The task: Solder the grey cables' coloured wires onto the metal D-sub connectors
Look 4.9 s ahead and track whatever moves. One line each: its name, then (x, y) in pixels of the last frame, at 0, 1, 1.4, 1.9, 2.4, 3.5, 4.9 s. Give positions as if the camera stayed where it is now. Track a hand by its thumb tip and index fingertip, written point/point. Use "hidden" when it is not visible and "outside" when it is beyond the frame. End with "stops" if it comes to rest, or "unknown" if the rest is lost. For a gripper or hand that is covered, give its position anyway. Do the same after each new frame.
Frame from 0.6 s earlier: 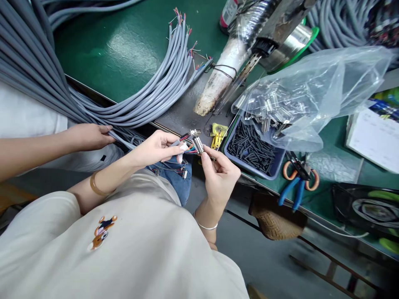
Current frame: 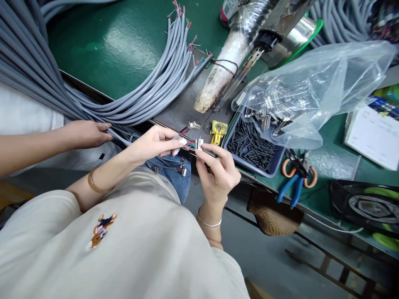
grey cable with metal D-sub connector: (197, 145) (199, 149) (195, 168) (195, 174) (197, 170) (196, 170) (189, 161)
grey cable with metal D-sub connector: (193, 125) (195, 130) (199, 145) (199, 157) (199, 154) (203, 149) (200, 142)
left hand: (193, 146)/(178, 155) (190, 148)/(181, 153) (190, 154)/(191, 157) (189, 160)/(179, 167) (192, 153)/(179, 164) (193, 149)/(191, 154) (197, 149)/(188, 150)
right hand: (200, 157)/(193, 151) (201, 152)/(201, 143) (220, 157)/(215, 152) (208, 147)/(203, 153) (208, 146)/(203, 151) (208, 146)/(205, 139) (205, 155)/(205, 158)

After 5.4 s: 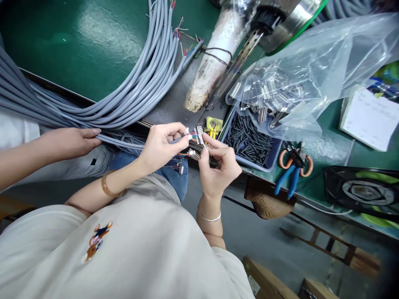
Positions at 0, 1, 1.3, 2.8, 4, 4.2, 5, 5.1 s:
grey cable with metal D-sub connector: (193, 154) (193, 146) (193, 144) (193, 143) (193, 141) stops
grey cable with metal D-sub connector: (198, 136) (199, 126) stops
left hand: (189, 138)/(186, 142) (193, 129)/(189, 131) (193, 129)/(188, 132) (192, 131)/(185, 138) stops
right hand: (203, 148)/(203, 156) (204, 140)/(206, 147) (204, 139)/(206, 145) (203, 140)/(205, 146) (205, 139)/(206, 145) (204, 139)/(206, 144) (204, 138)/(204, 142) (204, 138)/(204, 142)

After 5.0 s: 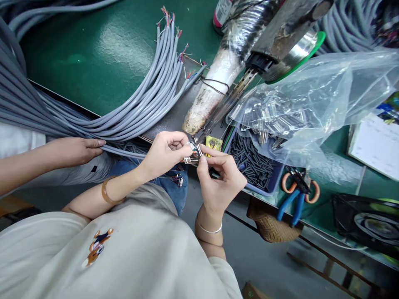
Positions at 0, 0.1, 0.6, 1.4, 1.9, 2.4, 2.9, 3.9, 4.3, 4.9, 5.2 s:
grey cable with metal D-sub connector: (189, 160) (189, 160) (189, 161) (189, 164) (190, 174) (192, 168) (193, 168) (193, 166) (192, 173) (188, 180) (191, 173)
grey cable with metal D-sub connector: (196, 148) (195, 148) (196, 149) (195, 150) (193, 153) (196, 150) (197, 149) (197, 149) (196, 153) (193, 162) hidden
left hand: (191, 149)/(182, 155) (191, 149)/(182, 155) (190, 151)/(182, 156) (190, 153)/(183, 158) (187, 160)/(188, 157) (188, 154)/(185, 155) (187, 150)/(186, 152) (189, 151)/(187, 153) (188, 157)/(187, 160) (182, 171)/(186, 174) (178, 178)/(181, 175)
right hand: (201, 159)/(201, 163) (201, 158)/(200, 163) (200, 161)/(200, 166) (202, 159)/(201, 165) (198, 164)/(200, 167) (201, 160)/(201, 165) (202, 159)/(202, 164) (204, 158)/(204, 168) (201, 165)/(201, 171) (191, 183)/(195, 191) (194, 172)/(200, 181)

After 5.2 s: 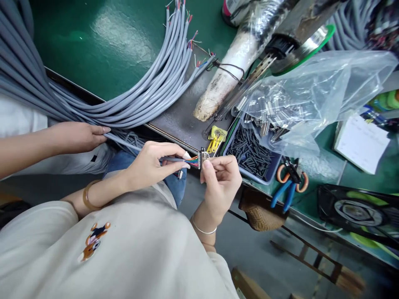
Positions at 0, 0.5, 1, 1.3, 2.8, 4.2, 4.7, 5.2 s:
grey cable with metal D-sub connector: (200, 159) (199, 152) (202, 152) (201, 150) (204, 136) (204, 132) (204, 135) (206, 132)
left hand: (188, 164)/(189, 161) (188, 158)/(186, 151) (191, 159)/(190, 158) (190, 152)/(191, 152) (195, 138)/(195, 142) (197, 134)/(196, 135) (197, 138)/(197, 140) (197, 133)/(197, 136)
right hand: (204, 159)/(207, 168) (243, 174)/(243, 174) (205, 155)/(206, 161) (201, 159)/(203, 163) (205, 147)/(205, 149) stops

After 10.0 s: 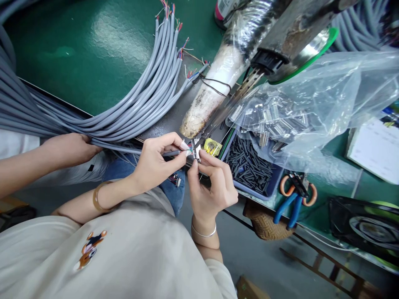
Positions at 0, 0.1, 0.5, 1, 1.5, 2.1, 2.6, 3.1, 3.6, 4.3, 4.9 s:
left hand: (188, 154)/(186, 154) (187, 154)/(186, 154) (187, 153)/(185, 153) (188, 155)/(185, 154) (187, 157)/(186, 157) (187, 155)/(186, 156) (188, 152)/(185, 153) (188, 154)/(186, 155) (187, 154)/(186, 155) (188, 155)/(186, 155) (181, 162)/(186, 156)

